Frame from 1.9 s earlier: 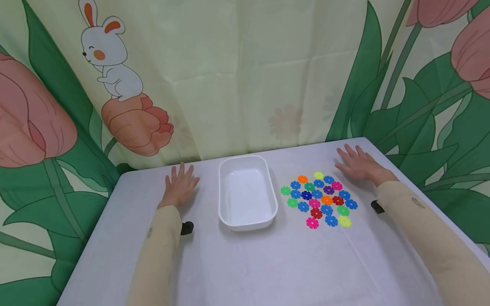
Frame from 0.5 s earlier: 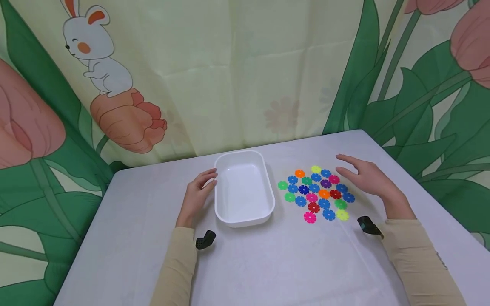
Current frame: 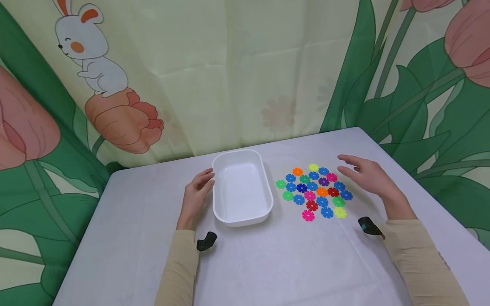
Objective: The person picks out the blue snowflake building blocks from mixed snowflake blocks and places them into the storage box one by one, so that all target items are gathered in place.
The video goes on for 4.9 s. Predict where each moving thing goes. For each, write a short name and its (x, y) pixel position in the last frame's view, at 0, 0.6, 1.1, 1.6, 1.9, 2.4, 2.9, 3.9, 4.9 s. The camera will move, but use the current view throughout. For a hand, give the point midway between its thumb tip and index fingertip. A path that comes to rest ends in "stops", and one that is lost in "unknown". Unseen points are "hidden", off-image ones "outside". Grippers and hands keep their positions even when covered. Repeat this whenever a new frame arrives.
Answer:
blue snowflake block: (346, 196) (346, 196) (346, 196) (346, 196) (345, 193) (345, 194) (347, 194) (350, 197) (298, 157)
right hand: (341, 163) (343, 178) (347, 188) (347, 193) (346, 193) (346, 196) (349, 197) (351, 200) (298, 158)

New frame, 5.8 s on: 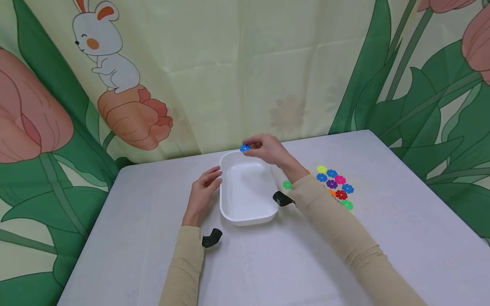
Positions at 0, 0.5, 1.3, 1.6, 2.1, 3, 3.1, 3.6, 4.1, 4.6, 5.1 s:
blue snowflake block: (245, 148) (231, 159) (235, 173) stops
right hand: (246, 148) (232, 160) (235, 172) (235, 172) (235, 172) (237, 170) (237, 169) (239, 160) (263, 153) (307, 164) (342, 177)

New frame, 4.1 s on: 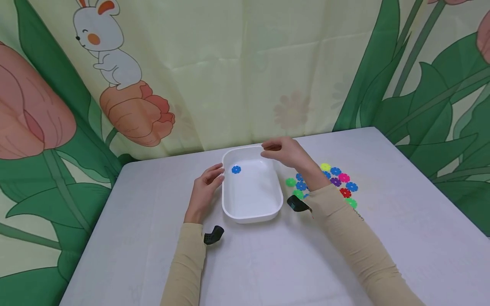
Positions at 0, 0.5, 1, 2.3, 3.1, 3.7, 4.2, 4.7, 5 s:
right hand: (266, 150) (310, 162) (346, 176) (357, 187) (357, 188) (357, 189) (356, 190) (356, 190) (355, 184)

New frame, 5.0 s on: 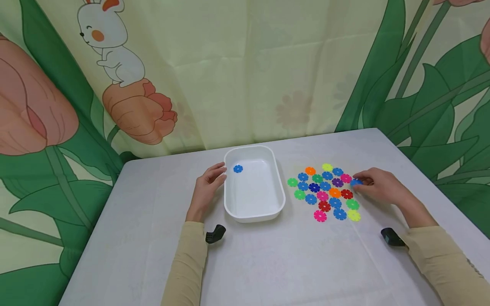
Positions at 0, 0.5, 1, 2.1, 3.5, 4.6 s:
blue snowflake block: (356, 182) (334, 168) (304, 156) (257, 142) (249, 152) (247, 162)
right hand: (356, 185) (335, 171) (305, 157) (258, 143) (250, 154) (249, 163)

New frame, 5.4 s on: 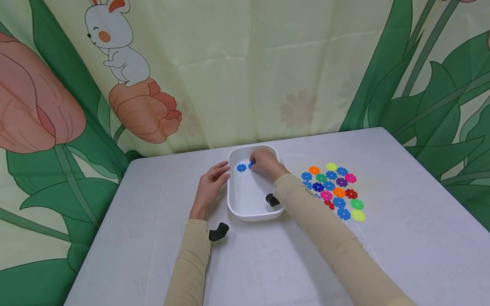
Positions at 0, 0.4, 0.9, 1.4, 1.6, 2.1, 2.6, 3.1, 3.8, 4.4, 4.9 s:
right hand: (254, 165) (254, 166) (254, 166) (254, 165) (254, 165) (254, 166) (253, 165) (253, 164) (258, 148) (311, 152) (335, 188)

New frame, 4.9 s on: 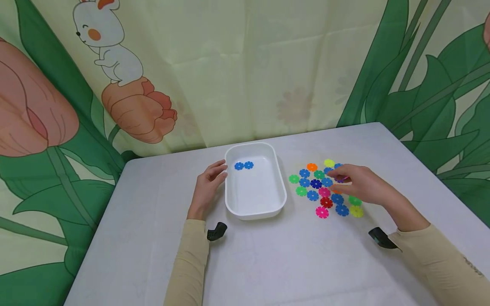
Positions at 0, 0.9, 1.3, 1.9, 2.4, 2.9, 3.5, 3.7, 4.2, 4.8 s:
blue snowflake block: (342, 210) (342, 210) (342, 210) (341, 210) (340, 210) (341, 211) (341, 209) (338, 200) (323, 183) (297, 166)
right hand: (332, 185) (349, 214) (346, 216) (343, 216) (340, 215) (340, 218) (339, 214) (337, 206) (323, 186) (298, 167)

